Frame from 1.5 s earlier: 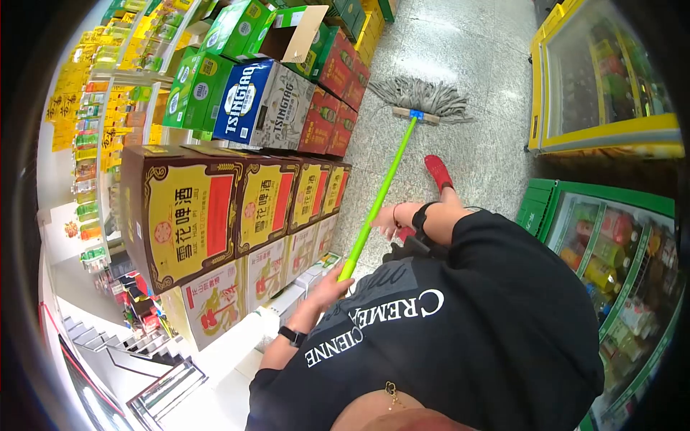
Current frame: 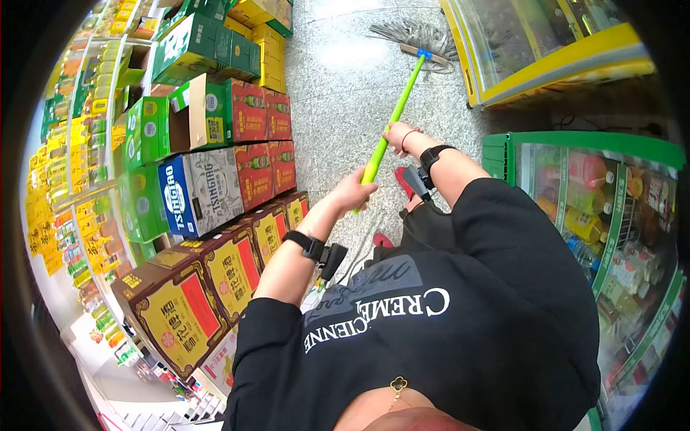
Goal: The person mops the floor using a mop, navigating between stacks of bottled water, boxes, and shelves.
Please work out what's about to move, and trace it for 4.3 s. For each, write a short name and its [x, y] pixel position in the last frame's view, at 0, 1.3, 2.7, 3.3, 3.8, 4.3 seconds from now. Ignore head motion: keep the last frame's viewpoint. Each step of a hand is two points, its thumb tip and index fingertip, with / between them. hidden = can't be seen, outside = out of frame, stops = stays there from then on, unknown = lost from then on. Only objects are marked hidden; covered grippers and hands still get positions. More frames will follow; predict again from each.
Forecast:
string mop with green handle: [408, 92] [428, 175] [385, 293] [433, 261] [455, 248] [398, 299]
left hand: [378, 187]/[374, 174] [390, 275]/[390, 267] [338, 366]/[336, 352] [382, 343]/[380, 328] [415, 320]/[412, 309] [358, 370]/[356, 356]
right hand: [381, 132]/[388, 139] [397, 212]/[397, 211] [357, 333]/[360, 328] [400, 281]/[399, 279] [432, 246]/[432, 246] [378, 312]/[378, 308]

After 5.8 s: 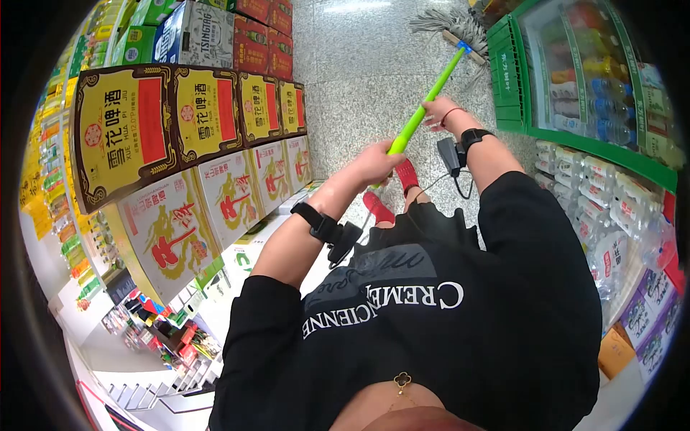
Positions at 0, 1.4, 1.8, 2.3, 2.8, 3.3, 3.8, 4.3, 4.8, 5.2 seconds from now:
string mop with green handle: [442, 80] [399, 239] [483, 245] [465, 261] [382, 294] [418, 296] [468, 286] [412, 308] [340, 338] [345, 341]
left hand: [406, 157]/[403, 153] [322, 317]/[323, 297] [412, 310]/[413, 297] [386, 324]/[389, 308] [302, 352]/[304, 336] [343, 350]/[348, 335] [423, 334]/[422, 324] [369, 352]/[371, 340] [316, 384]/[315, 373] [320, 387]/[318, 376]
right hand: [421, 102]/[423, 109] [354, 252]/[363, 256] [443, 241]/[442, 244] [418, 258]/[419, 262] [341, 296]/[345, 292] [382, 288]/[381, 288] [453, 276]/[452, 276] [397, 304]/[399, 303] [337, 339]/[341, 339] [343, 339]/[345, 337]

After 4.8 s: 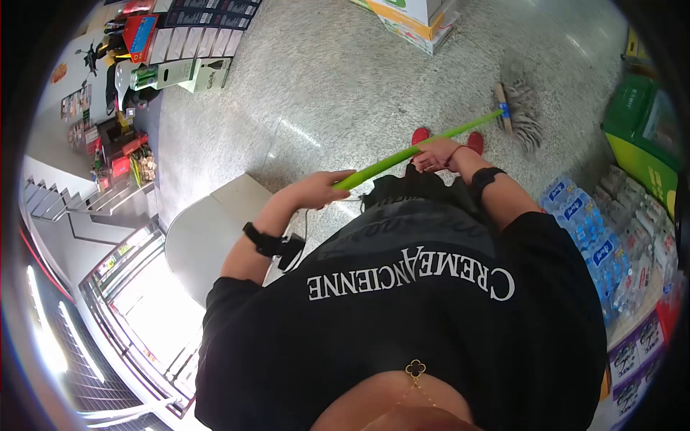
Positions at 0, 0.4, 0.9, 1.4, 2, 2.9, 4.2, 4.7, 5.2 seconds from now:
string mop with green handle: [467, 126] [483, 131] [588, 171] [602, 193] [500, 170] [483, 267] [360, 213] [384, 227] [491, 264]
left hand: [347, 196]/[354, 175] [373, 196]/[380, 171] [544, 202]/[545, 187] [569, 208]/[565, 197] [375, 180]/[387, 163] [404, 275]/[418, 259] [244, 238]/[256, 222] [275, 257]/[288, 240] [422, 285]/[424, 275]
right hand: [418, 146]/[415, 155] [438, 146]/[433, 151] [545, 159]/[541, 162] [574, 176]/[566, 179] [436, 152]/[432, 148] [464, 237]/[456, 230] [328, 195]/[328, 195] [361, 204]/[358, 201] [469, 240]/[464, 237]

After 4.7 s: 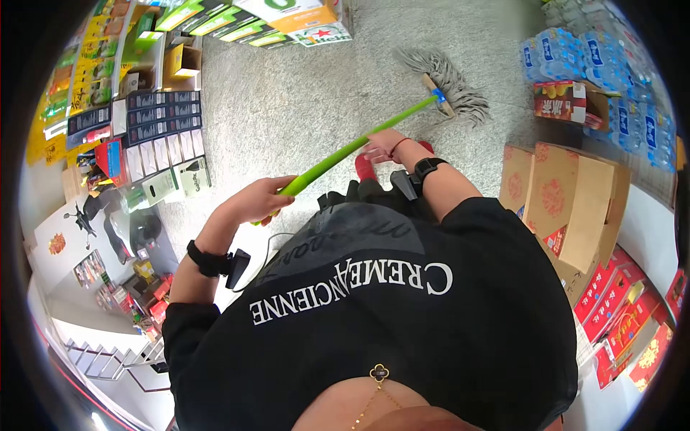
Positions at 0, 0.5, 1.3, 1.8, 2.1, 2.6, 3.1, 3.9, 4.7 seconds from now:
string mop with green handle: [397, 119] [519, 86] [367, 139] [342, 121] [360, 52] outside [346, 33] outside outside
left hand: [292, 201]/[300, 181] [479, 131]/[473, 128] [288, 250]/[291, 233] [276, 238]/[280, 222] [302, 152]/[309, 146] [348, 23]/[353, 29] [299, 131]/[306, 123] [304, 54]/[309, 55] outside
right hand: [367, 135]/[365, 142] [487, 97]/[482, 102] [336, 181]/[333, 188] [319, 176]/[319, 177] [339, 100]/[341, 103] [361, 13]/[364, 16] [334, 87]/[337, 91] [336, 31]/[336, 37] outside

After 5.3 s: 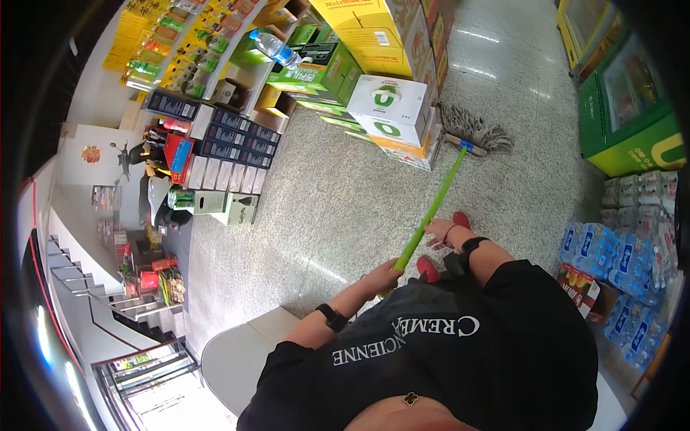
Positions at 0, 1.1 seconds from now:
string mop with green handle: [447, 181] [498, 69]
left hand: [403, 272]/[404, 266] [497, 95]/[495, 103]
right hand: [424, 227]/[424, 227] [484, 91]/[486, 97]

